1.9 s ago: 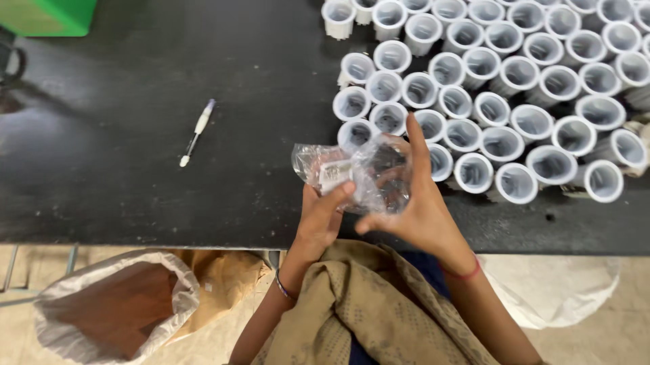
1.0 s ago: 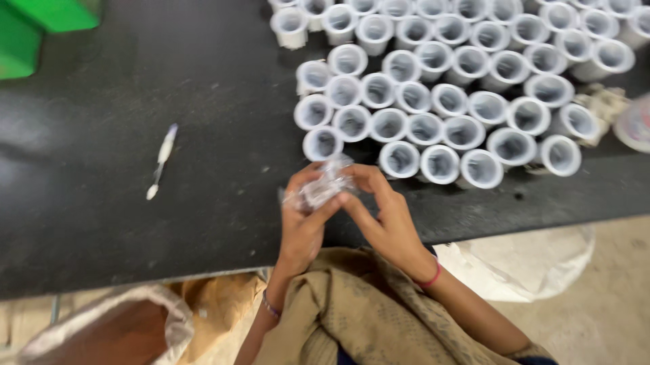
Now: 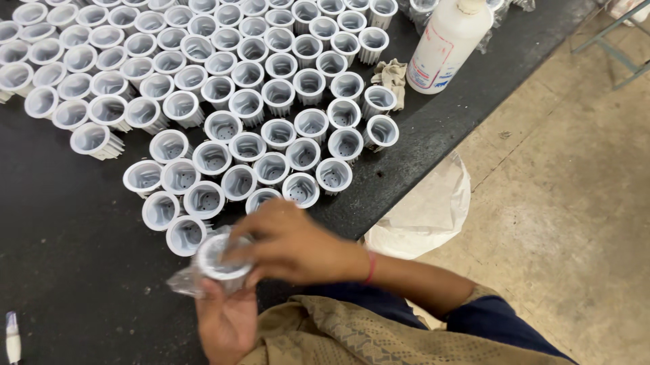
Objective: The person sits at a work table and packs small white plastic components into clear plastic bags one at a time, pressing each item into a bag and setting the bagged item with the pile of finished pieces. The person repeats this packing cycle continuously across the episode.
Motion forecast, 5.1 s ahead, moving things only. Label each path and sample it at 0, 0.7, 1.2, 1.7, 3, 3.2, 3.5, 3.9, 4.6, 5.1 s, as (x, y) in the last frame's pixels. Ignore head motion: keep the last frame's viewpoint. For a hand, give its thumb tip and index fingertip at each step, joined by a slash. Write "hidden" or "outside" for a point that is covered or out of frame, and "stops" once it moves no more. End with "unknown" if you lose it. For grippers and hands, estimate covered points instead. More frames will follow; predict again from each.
white plastic component in clear bag: (223, 261) (52, 268) (77, 254) (57, 254) (461, 52) (459, 45) (459, 45) (467, 54) stops
white plastic bottle: (447, 46) (145, 162) outside outside outside outside stops
left hand: (196, 282)/(203, 243) (10, 297)/(33, 263) (41, 268)/(71, 233) (7, 290)/(40, 245) (25, 296)/(48, 265) (14, 300)/(46, 266) (8, 303)/(43, 270) (14, 298)/(49, 267) (15, 293)/(45, 255) (15, 315)/(41, 282)

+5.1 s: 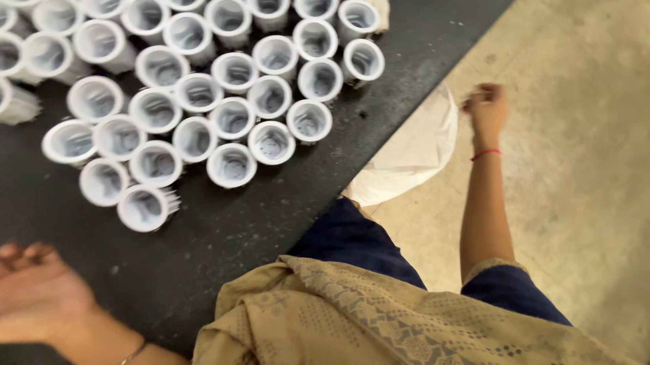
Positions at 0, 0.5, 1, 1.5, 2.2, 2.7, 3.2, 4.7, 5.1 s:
white plastic component: (144, 208) (144, 208) (144, 208) (144, 208) (144, 208) (144, 208) (144, 208) (197, 236) (165, 256)
clear plastic bag: hidden hidden hidden hidden (415, 61) (183, 223) (137, 258) (172, 263) (183, 257)
left hand: outside (21, 306)/(31, 289) (25, 285)/(30, 273) (47, 287)/(46, 280) (235, 222)/(196, 197) (169, 263)/(157, 226) (221, 295)/(199, 264) (123, 273)/(118, 262) (150, 272)/(123, 248)
right hand: (476, 93)/(474, 89) (399, 111)/(408, 103) (406, 112)/(411, 104) (407, 99)/(411, 95) (417, 75)/outside (216, 165)/(195, 115) (197, 263)/(141, 213) (193, 220)/(193, 224) (193, 262)/(186, 252)

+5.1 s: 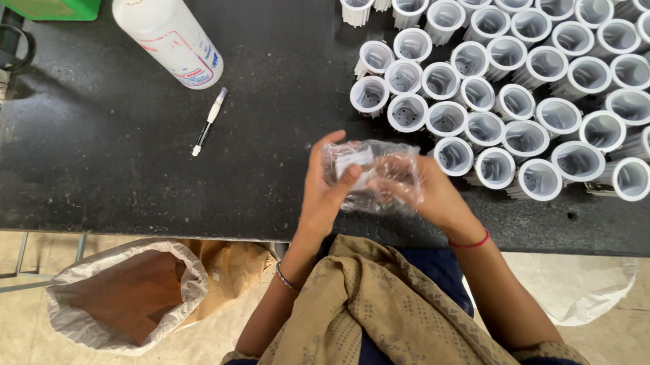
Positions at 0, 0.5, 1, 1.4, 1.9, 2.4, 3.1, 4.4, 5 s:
white plastic component: (352, 165) (362, 172) (366, 175) (368, 168) (415, 179) outside outside hidden hidden
clear plastic bag: (371, 176) (378, 171) (372, 171) (382, 168) (438, 181) outside outside hidden hidden
left hand: (354, 166)/(343, 137) (357, 169)/(348, 139) (372, 188)/(364, 154) (351, 179)/(348, 152) (381, 202)/(378, 152) (309, 134)/(281, 108) (303, 171)/(284, 151) (294, 176)/(284, 163) (352, 173)/(348, 153)
right hand: (376, 186)/(370, 176) (374, 221)/(428, 119) (396, 183)/(394, 167) (359, 213)/(372, 171) (399, 208)/(402, 187) outside outside (521, 254)/(536, 252) (648, 319)/outside

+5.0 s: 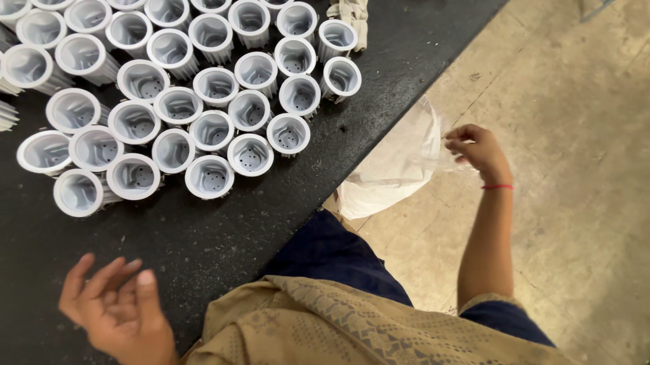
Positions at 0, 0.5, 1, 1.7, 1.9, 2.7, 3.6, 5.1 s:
white plastic component: (209, 176) (209, 176) (209, 176) (209, 176) (209, 176) (181, 232) (153, 272) (148, 264)
clear plastic bag: (439, 152) (330, 142) (185, 244) (111, 290) (128, 263) (81, 287) (165, 270) (132, 280)
left hand: (145, 273)/(119, 263) (216, 241)/(201, 207) (130, 260)/(129, 253) (152, 287)/(107, 293) (128, 287)/(111, 285) (168, 261)/(158, 252) (145, 298)/(105, 262) (158, 279)/(122, 255)
right hand: (455, 138)/(455, 131) (385, 127)/(404, 125) (236, 226)/(213, 213) (193, 293)/(131, 228) (194, 255)/(165, 219) (204, 229)/(195, 232) (191, 268)/(179, 258) (186, 286)/(164, 256)

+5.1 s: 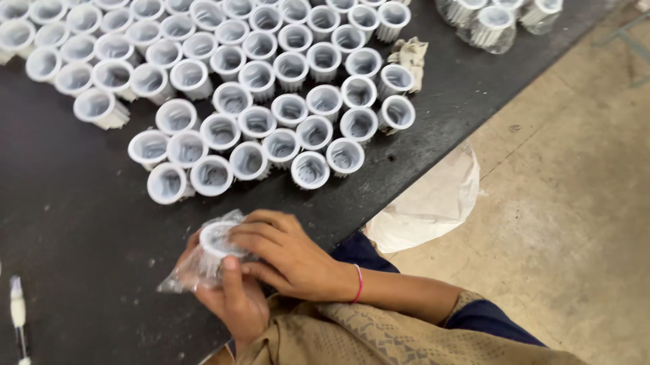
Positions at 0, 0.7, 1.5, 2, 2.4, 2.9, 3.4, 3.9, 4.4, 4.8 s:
white plastic component: (220, 246) outside hidden hidden hidden hidden hidden hidden hidden hidden
clear plastic bag: (206, 259) outside hidden hidden hidden hidden hidden hidden hidden hidden
clear plastic bag: hidden hidden hidden hidden hidden (566, 138) (234, 224) (246, 242) (193, 270) (145, 287)
left hand: (228, 261)/(199, 236) (169, 286)/(123, 272) (155, 294)/(118, 284) (154, 278)/(123, 273) (156, 306)/(123, 302) (238, 242)/(207, 222) (188, 242)/(201, 237) (202, 253)/(201, 242) (179, 272)/(143, 281) (176, 291)/(173, 272)
right hand: (248, 273)/(234, 242) (490, 7)/outside unknown

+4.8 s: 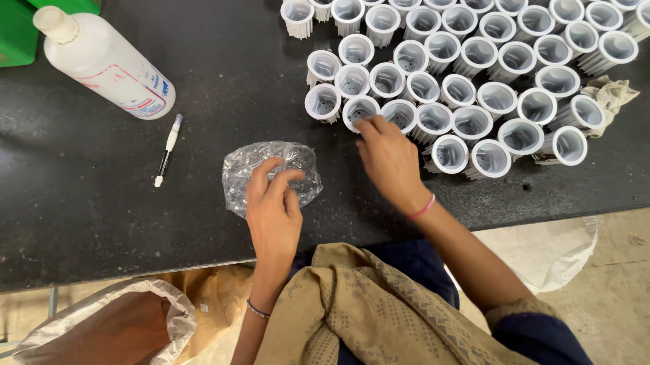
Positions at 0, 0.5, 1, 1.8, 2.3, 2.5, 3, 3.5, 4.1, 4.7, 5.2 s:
white plastic component: (361, 113) (334, 174) (324, 173) (317, 173) (316, 170) (330, 179) (344, 193) (339, 179) (510, 138) outside hidden
clear plastic bag: (270, 174) (273, 170) (308, 183) (333, 177) (335, 170) (343, 173) (351, 185) (333, 181) (512, 140) outside hidden
left hand: (287, 192)/(295, 175) (307, 186)/(313, 148) (364, 221)/(382, 185) (330, 194)/(311, 157) (320, 185)/(310, 157) (349, 200)/(329, 164) (353, 213)/(346, 176) (344, 205)/(326, 170) (375, 202)/(340, 137) (280, 181)/(242, 155) (288, 181)/(254, 150)
right hand: (359, 146)/(356, 127) (355, 173)/(347, 173) (353, 179)/(343, 176) (336, 185)/(334, 182) (341, 231)/(384, 129) (355, 194)/(358, 159) (367, 191)/(375, 172) (362, 198)/(359, 169) (536, 166)/(549, 143) outside outside

